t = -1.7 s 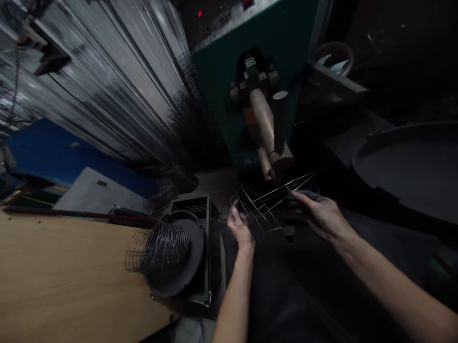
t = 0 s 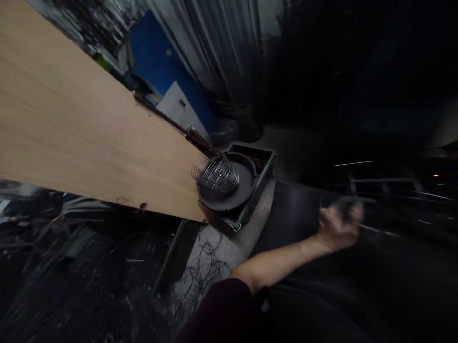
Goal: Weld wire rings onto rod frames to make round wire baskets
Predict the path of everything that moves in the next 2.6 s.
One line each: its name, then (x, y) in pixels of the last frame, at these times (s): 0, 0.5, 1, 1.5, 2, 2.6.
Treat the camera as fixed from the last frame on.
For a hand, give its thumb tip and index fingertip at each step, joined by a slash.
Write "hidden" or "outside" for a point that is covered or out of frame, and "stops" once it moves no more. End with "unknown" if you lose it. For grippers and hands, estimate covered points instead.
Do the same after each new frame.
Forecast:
wire basket frame: (372, 195) (365, 203) (362, 205) (382, 210) (387, 188) (396, 185)
left hand: (359, 201)/(363, 200) (305, 180)/(327, 184) (304, 179)/(312, 196) (331, 179)/(324, 195) (324, 166)/(323, 176) (329, 158)/(330, 170)

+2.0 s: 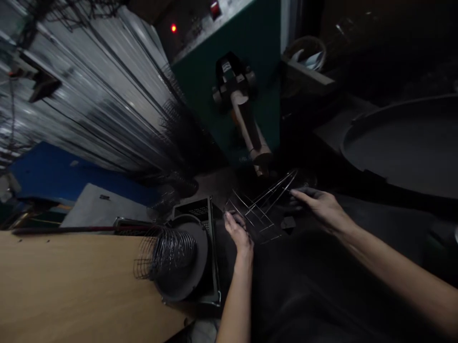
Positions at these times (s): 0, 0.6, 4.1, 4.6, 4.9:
right hand: (288, 192)/(291, 193) (273, 185)/(278, 187) unknown

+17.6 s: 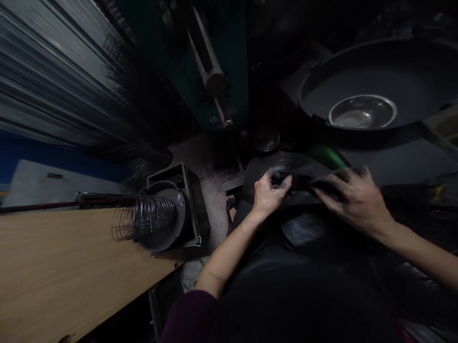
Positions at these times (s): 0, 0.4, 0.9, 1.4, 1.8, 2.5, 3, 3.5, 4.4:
black bag with mesh pocket: (313, 215) (314, 215) (316, 216) (313, 215) (314, 213) (321, 214) stops
left hand: (291, 177)/(281, 184) (298, 181)/(284, 183) (299, 185)/(292, 182) (302, 182)/(301, 175) (301, 169)/(290, 158) (317, 193)/(303, 162) (319, 191)/(307, 168) (319, 191)/(306, 167) (323, 180)/(313, 175)
right hand: (316, 186)/(314, 180) (314, 187)/(310, 184) (319, 189)/(311, 184) (309, 177)/(305, 175) (305, 162)/(307, 162) (325, 160)/(325, 160) (317, 159)/(316, 160) (311, 162)/(313, 165) (312, 181)/(297, 167)

